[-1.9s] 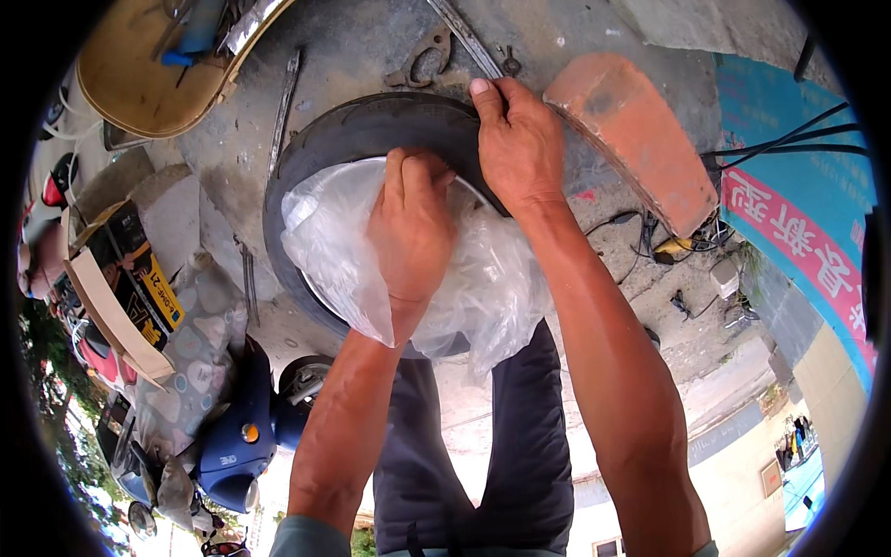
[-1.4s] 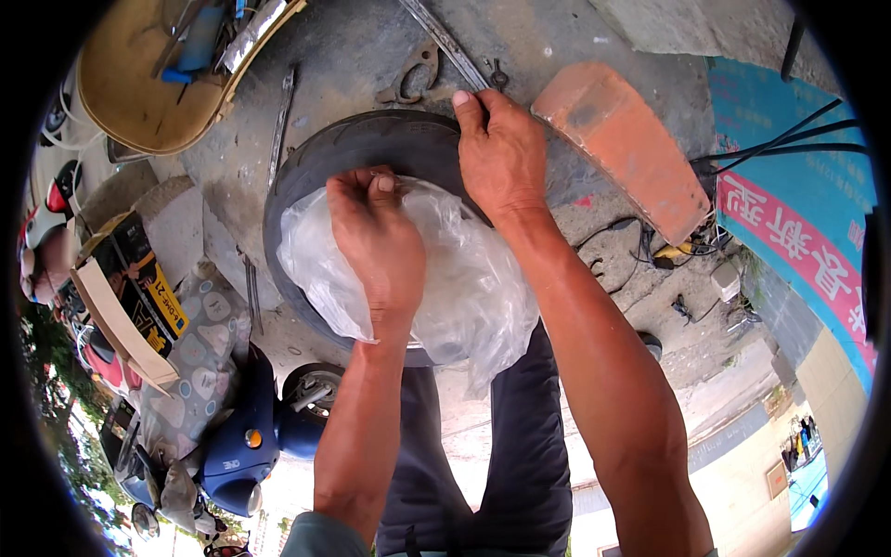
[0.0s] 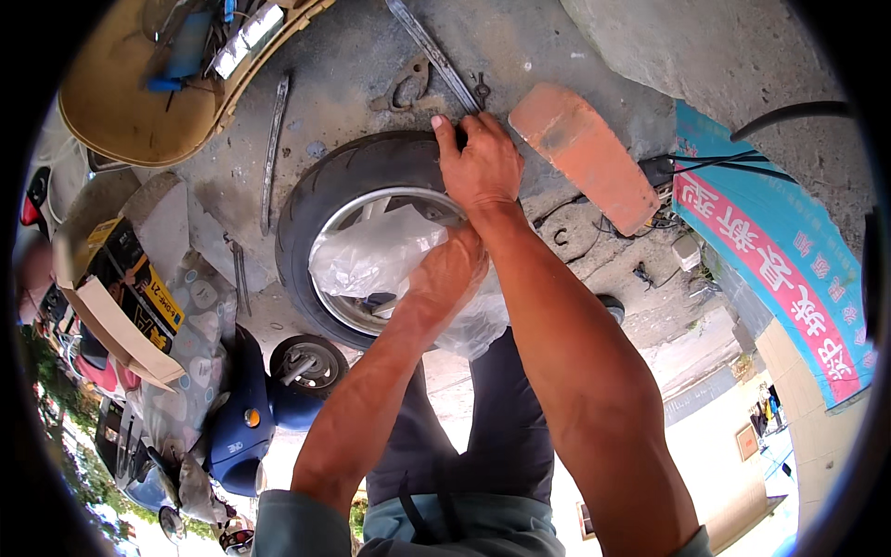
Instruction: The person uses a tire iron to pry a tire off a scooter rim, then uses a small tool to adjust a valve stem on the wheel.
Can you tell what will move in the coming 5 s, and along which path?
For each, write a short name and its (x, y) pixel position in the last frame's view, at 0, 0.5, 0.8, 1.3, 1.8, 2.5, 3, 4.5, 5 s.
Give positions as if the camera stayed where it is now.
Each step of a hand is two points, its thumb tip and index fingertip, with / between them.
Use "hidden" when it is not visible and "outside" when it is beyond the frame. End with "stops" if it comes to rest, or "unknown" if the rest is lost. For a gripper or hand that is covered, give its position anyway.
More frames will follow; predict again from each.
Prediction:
scooter wheel with black tire and silver rim: (394, 244) (388, 250) (382, 249) (398, 258) (394, 241) (368, 223) (370, 227) (359, 198) (356, 207)
clear plastic bag: (401, 272) (412, 288) (382, 272) (405, 291) (383, 279) (379, 260) (380, 260) (375, 233) (381, 242)
left hand: (472, 253)/(470, 248) (486, 266)/(470, 270) (446, 277)/(432, 267) (468, 260)/(449, 256) (375, 195)/(363, 222) (386, 167)/(392, 200) (383, 173)/(392, 201) (363, 135)/(387, 157) (368, 139)/(395, 163)
right hand: (439, 125)/(460, 143) (440, 124)/(463, 140) (426, 122)/(451, 134) (445, 156)/(456, 153) (320, 140)/(354, 129) (309, 119)/(343, 116) (312, 128)/(344, 122) (330, 72)/(361, 76) (336, 72)/(364, 76)

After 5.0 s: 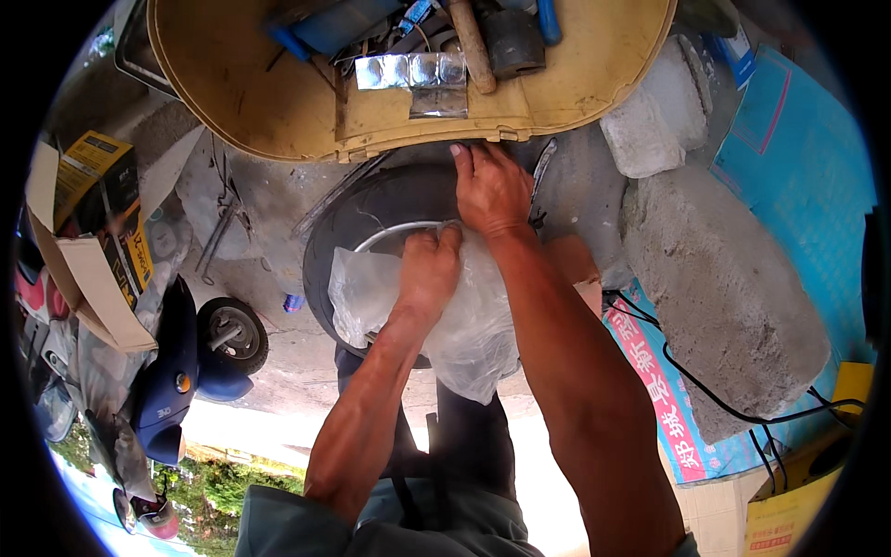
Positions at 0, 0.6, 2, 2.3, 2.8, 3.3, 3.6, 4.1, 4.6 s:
scooter wheel with black tire and silver rim: (418, 267) (416, 260) (421, 277) (421, 272) (410, 271) (414, 273) (417, 273) (407, 268) (413, 286)
clear plastic bag: (429, 304) (419, 318) (456, 359) (464, 350) (440, 318) (465, 299) (470, 302) (438, 328) (442, 374)
left hand: (452, 219)/(457, 241) (466, 264)/(438, 247) (492, 281)/(443, 267) (465, 246)/(451, 246) (464, 255)/(460, 256) (466, 258)/(465, 276) (465, 257)/(464, 275) (437, 277)/(431, 261) (436, 272)/(419, 250)
right hand: (457, 144)/(467, 153) (456, 141)/(468, 154) (494, 240)/(505, 227) (470, 193)/(481, 196) (482, 181)/(489, 188) (481, 184)/(486, 190) (479, 182)/(484, 191) (478, 177)/(484, 187) (460, 231)/(480, 201)

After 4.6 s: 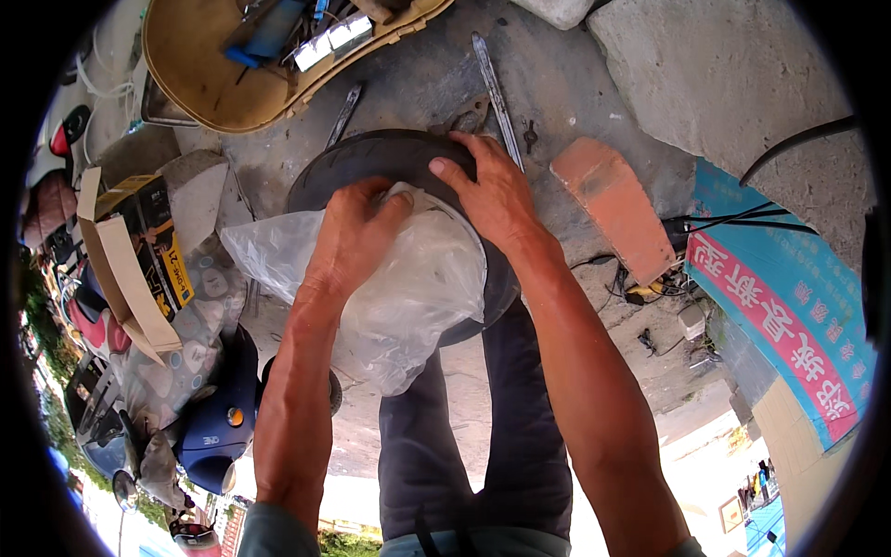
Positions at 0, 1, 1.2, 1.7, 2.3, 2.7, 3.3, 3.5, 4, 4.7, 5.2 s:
scooter wheel with black tire and silver rim: (404, 240) (395, 252) (373, 269) (374, 264) (407, 255) (399, 253) (366, 250) (348, 254) (347, 258) (356, 254) (325, 262)
clear plastic bag: (383, 276) (334, 335) (322, 348) (293, 345) (290, 352) (290, 352) (290, 352) (290, 352) (287, 322) (288, 304) (255, 306)
long metal tire iron: (498, 109) (498, 109) (498, 109) (498, 109) (498, 109) (498, 109) (498, 109) (514, 106) (501, 241) (426, 347) (401, 270)
left hand: (410, 203)/(402, 199) (397, 400)/(382, 372) (330, 295)/(292, 277) (350, 290)/(322, 281) (375, 295)/(353, 289) (353, 291)/(332, 274) (314, 246)/(276, 196) (327, 211)/(293, 164) (376, 260)/(380, 237) (385, 256)/(388, 244) (361, 238)/(352, 244)
right hand: (436, 164)/(458, 141) (390, 318)/(387, 306) (392, 318)/(389, 312) (378, 340)/(381, 335) (459, 334)/(477, 295) (488, 321)/(518, 285) (487, 191)/(504, 153) (527, 157)/(549, 129) (528, 302)/(526, 286) (449, 403)/(454, 356) (470, 278)/(477, 265)

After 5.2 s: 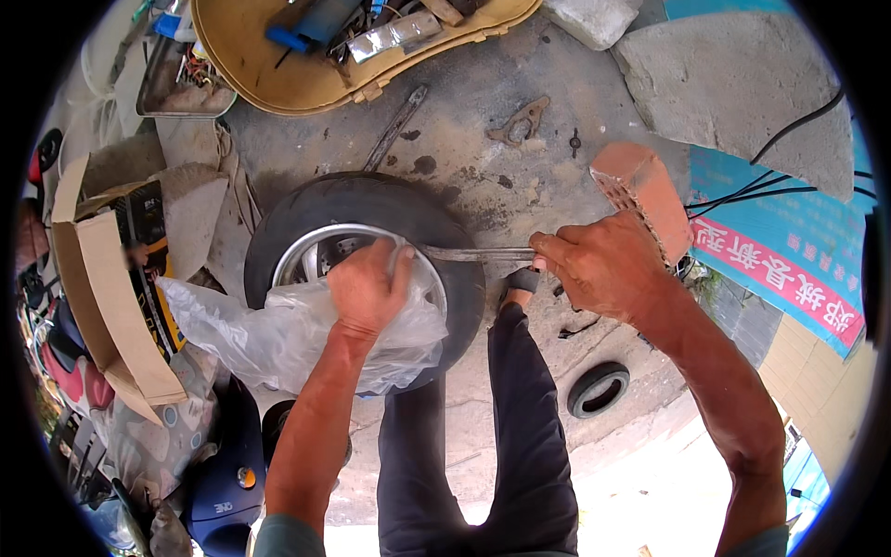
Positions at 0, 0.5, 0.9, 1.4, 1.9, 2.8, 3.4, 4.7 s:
scooter wheel with black tire and silver rim: (365, 281) (360, 275) (360, 275) (365, 276) (377, 260) (369, 270) (390, 278) (384, 291)
clear plastic bag: (306, 331) (297, 318) (302, 321) (304, 324) (339, 309) (326, 316) (339, 322) (341, 336)
long metal tire iron: (522, 255) (477, 180) (468, 167) (476, 154) (497, 154) (497, 155) (542, 277) (568, 308)
left hand: (408, 250)/(395, 259) (396, 258)/(388, 269) (394, 262)/(385, 278) (385, 263)/(372, 288) (399, 238)/(394, 253) (379, 254)/(369, 268) (430, 297)/(417, 303) (416, 279)/(409, 286)
right hand: (557, 268)/(558, 255) (476, 201)/(513, 197) (452, 173)/(457, 155) (449, 170)/(453, 154) (452, 170)/(457, 154) (444, 191)/(462, 172) (513, 319)/(512, 295) (524, 329)/(516, 312)

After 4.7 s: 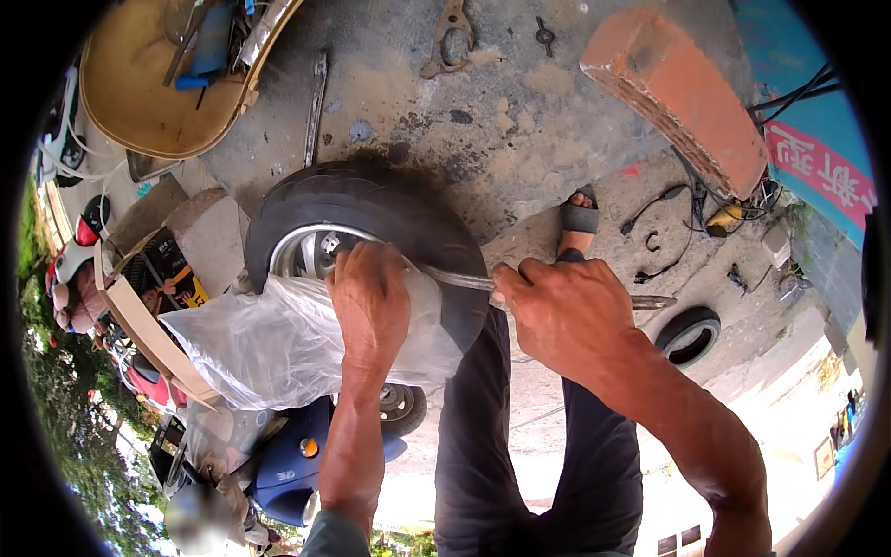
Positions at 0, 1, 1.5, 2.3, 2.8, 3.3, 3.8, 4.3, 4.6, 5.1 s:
scooter wheel with black tire and silver rim: (365, 272) (349, 251) (341, 253) stops
clear plastic bag: (299, 334) (185, 285) (191, 283) (253, 320) (222, 306) (218, 298) (233, 375) (205, 317) (234, 320) (232, 308)
long metal tire iron: (536, 291) (517, 295) (495, 275) (500, 220) (512, 220) (504, 226) (462, 366) (464, 239) (144, 92) (154, 184)
left hand: (388, 256)/(388, 262) (297, 194)/(308, 180) (344, 241)/(340, 208) (376, 257)/(374, 259) (376, 308)/(371, 306) (385, 245)/(371, 227) (253, 299)/(226, 251) (272, 266)/(240, 237) (269, 258)/(273, 257) (274, 255)/(279, 250)
right hand: (524, 302)/(515, 280) (473, 282)/(476, 277) (474, 279)/(475, 283) (466, 180)/(465, 132) (489, 179)/(480, 133) (484, 185)/(486, 149) (449, 380)/(459, 369) (470, 282)/(492, 277) (125, 38)/(161, 94) (119, 137)/(148, 163)

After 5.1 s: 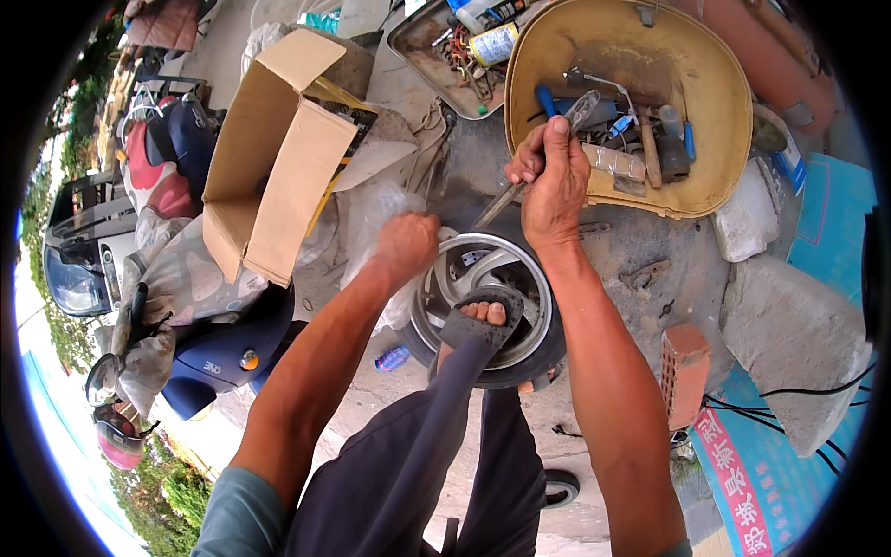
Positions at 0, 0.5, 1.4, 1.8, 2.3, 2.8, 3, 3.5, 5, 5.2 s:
clear plastic bag: (379, 244) (371, 237) (372, 234) (375, 237) (370, 245) (366, 257) (351, 271) (348, 282) (346, 279) (344, 288)
long metal tire iron: (529, 174) (474, 140) (457, 149) (517, 244) (536, 250) (540, 234) (479, 216) (412, 200) (414, 188) (429, 201)
left hand: (426, 235)/(428, 233) (438, 240)/(440, 239) (445, 240)/(445, 240) (438, 243)/(440, 241) (438, 241)/(441, 239) (446, 237)/(448, 236) (421, 241)/(424, 240) (416, 248)/(418, 247) (417, 257)/(415, 254) (414, 259)/(412, 256)
right hand: (561, 115)/(535, 149) (449, 88)/(455, 118) (421, 98)/(438, 116) (507, 212)/(517, 248) (505, 222)/(515, 217) (562, 246)/(564, 240) (497, 228)/(499, 228) (418, 183)/(422, 178) (404, 180)/(402, 166) (421, 187)/(415, 176)

